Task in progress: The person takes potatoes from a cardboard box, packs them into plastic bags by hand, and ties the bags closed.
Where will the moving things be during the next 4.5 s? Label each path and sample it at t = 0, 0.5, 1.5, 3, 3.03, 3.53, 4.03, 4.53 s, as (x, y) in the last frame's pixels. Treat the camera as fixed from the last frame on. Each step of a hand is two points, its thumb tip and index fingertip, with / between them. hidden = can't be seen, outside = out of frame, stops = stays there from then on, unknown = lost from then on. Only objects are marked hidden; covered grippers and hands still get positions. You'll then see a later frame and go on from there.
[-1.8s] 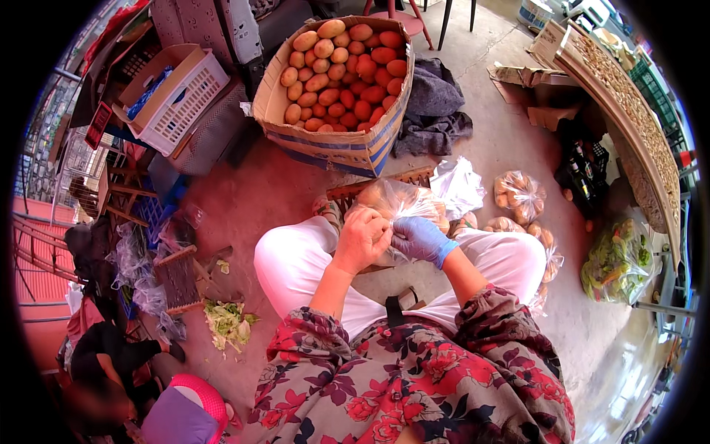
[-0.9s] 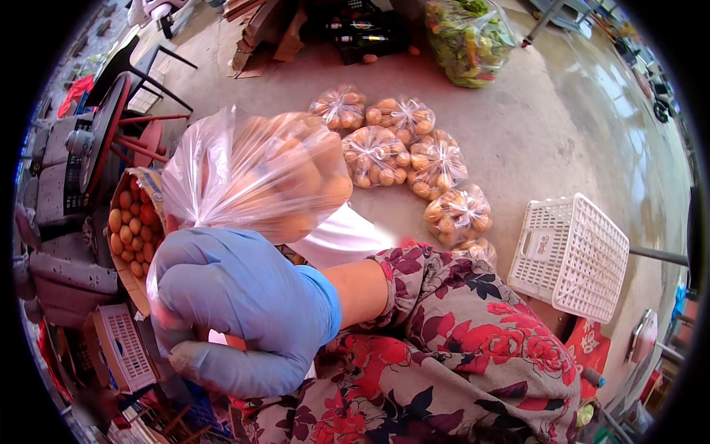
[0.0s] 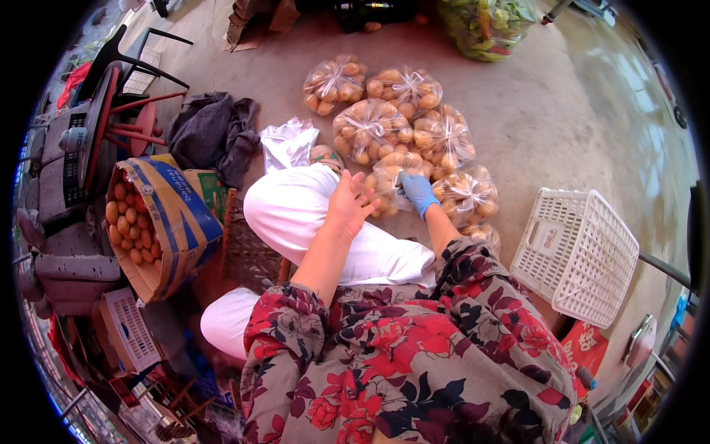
large oval potato: hidden hidden hidden (201, 249) (200, 254) (129, 271) (139, 271) (129, 282)
left hand: (345, 172)/(362, 177) (335, 169)/(357, 170) (152, 284)/(144, 296) (132, 288)/(134, 283) (132, 288)/(134, 283) (128, 277)/(129, 267) (135, 270)/(134, 267) (128, 287)/(129, 277)
right hand: (402, 172)/(399, 186) (399, 176)/(402, 184) (176, 263)/(160, 257) (198, 255)/(199, 255) (192, 256)/(193, 255) (121, 251)/(135, 258) (137, 261)/(138, 264) (127, 256)/(129, 262)

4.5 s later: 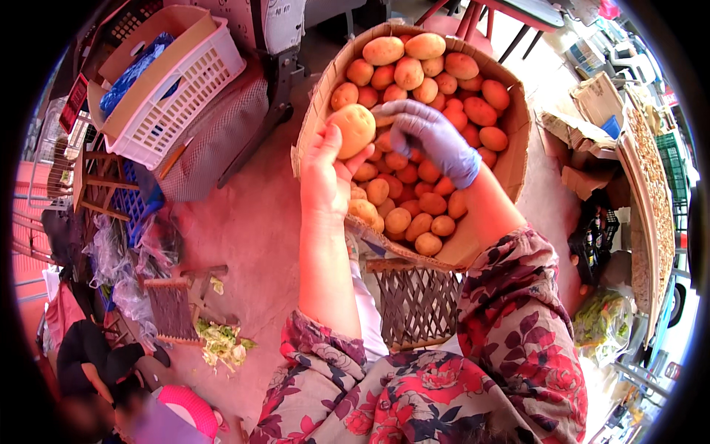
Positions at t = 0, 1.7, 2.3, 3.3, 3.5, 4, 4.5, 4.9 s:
stack of white plastic bags: hidden (476, 249) (486, 251) (460, 247) (469, 251) (462, 253) (484, 258) (532, 263)
large oval potato: (351, 131) (461, 221) hidden hidden hidden hidden hidden hidden
left hand: (333, 125)/(346, 116) (513, 299)/(514, 288) (497, 247)/(496, 231) (493, 226)/(491, 223) (494, 229)/(491, 226) (490, 225)/(492, 235) (502, 228)/(495, 231) (469, 204)/(471, 207)
right hand: (398, 117)/(380, 116) (496, 238)/(501, 238) (514, 241)/(505, 239) (524, 249)/(523, 251) (511, 251)/(509, 249) (498, 254)/(495, 248) (523, 256)/(521, 256) (555, 273)/(555, 266)

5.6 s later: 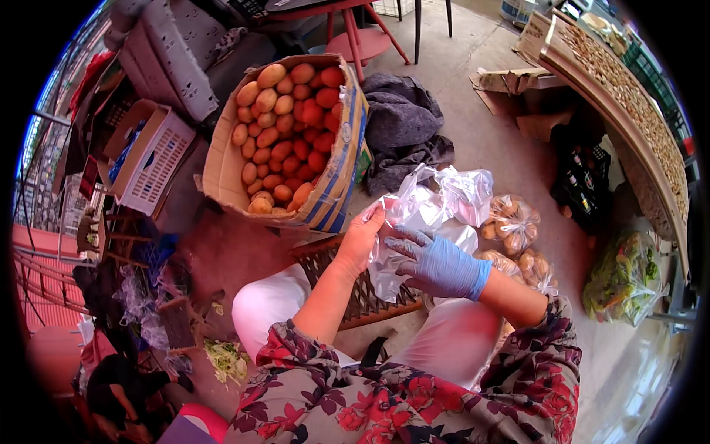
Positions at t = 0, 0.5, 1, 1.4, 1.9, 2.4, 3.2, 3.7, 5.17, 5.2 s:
thin clear plastic bag: (405, 228) (335, 317) (315, 322) (310, 317) (319, 293) (342, 281) (344, 287) (354, 273) (331, 277) (331, 277)
left hand: (384, 207)/(395, 204) (303, 280)/(317, 278) (286, 284)/(285, 258) (272, 300)/(253, 288) (266, 293)/(269, 296) (271, 284)/(269, 289) (312, 286)/(289, 272) (328, 309)/(330, 307) (206, 170)/(217, 162) (208, 167)/(218, 161)
right hand: (410, 279)/(402, 266) (340, 299)/(340, 281) (323, 311)/(323, 310) (321, 303)/(338, 305) (369, 267)/(364, 269) (416, 242)/(420, 245) (349, 293)/(346, 283) (381, 246)/(388, 239) (317, 117)/(321, 111) (320, 116)/(323, 109)

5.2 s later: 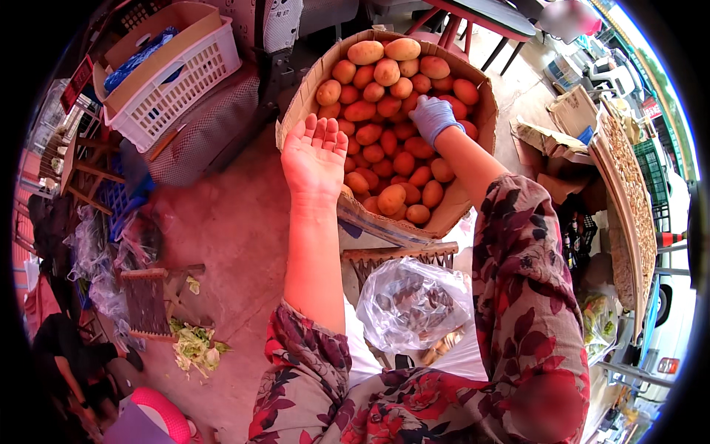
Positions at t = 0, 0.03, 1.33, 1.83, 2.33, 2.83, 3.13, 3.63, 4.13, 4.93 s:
small potato: hidden hidden (355, 104) (361, 108) (372, 119) (364, 106) (374, 112) (369, 111) (365, 120) (359, 133)
plump yellow potato: hidden hidden (373, 121) (366, 128) (367, 128) (367, 128) (376, 133) (384, 132) (381, 133) (374, 149)
left hand: (299, 122)/(312, 118) (301, 120)/(313, 117) (360, 102)/(361, 97) (375, 114)/(365, 95) (385, 136)/(377, 104) (346, 101)/(373, 99) (357, 101)/(383, 106) (363, 102)/(377, 110) (357, 103)/(372, 110) (349, 111)/(355, 120)
right hand: (416, 117)/(420, 112) (415, 116)/(419, 111) (384, 129)/(372, 112) (407, 99)/(387, 101) (384, 121)/(375, 118) (504, 166)/(493, 160) (506, 191)/(501, 185) (388, 143)/(393, 130) (382, 141)/(389, 133) (447, 145)/(452, 130)

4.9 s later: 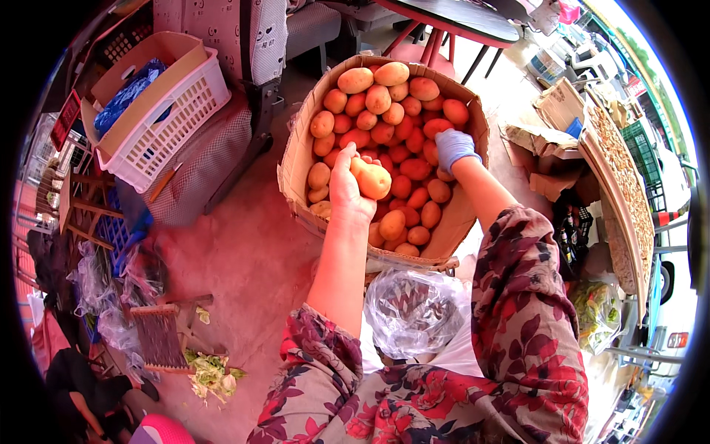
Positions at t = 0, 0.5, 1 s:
small potato: (358, 168) (367, 173) (371, 175)
oblong potato: (447, 150) (391, 152) (390, 153)
left hand: (347, 146)/(353, 155) (367, 142)/(387, 144) (378, 142)/(384, 140)
right hand: (441, 164)/(445, 149) (423, 153)/(399, 143) (407, 161)/(395, 150)

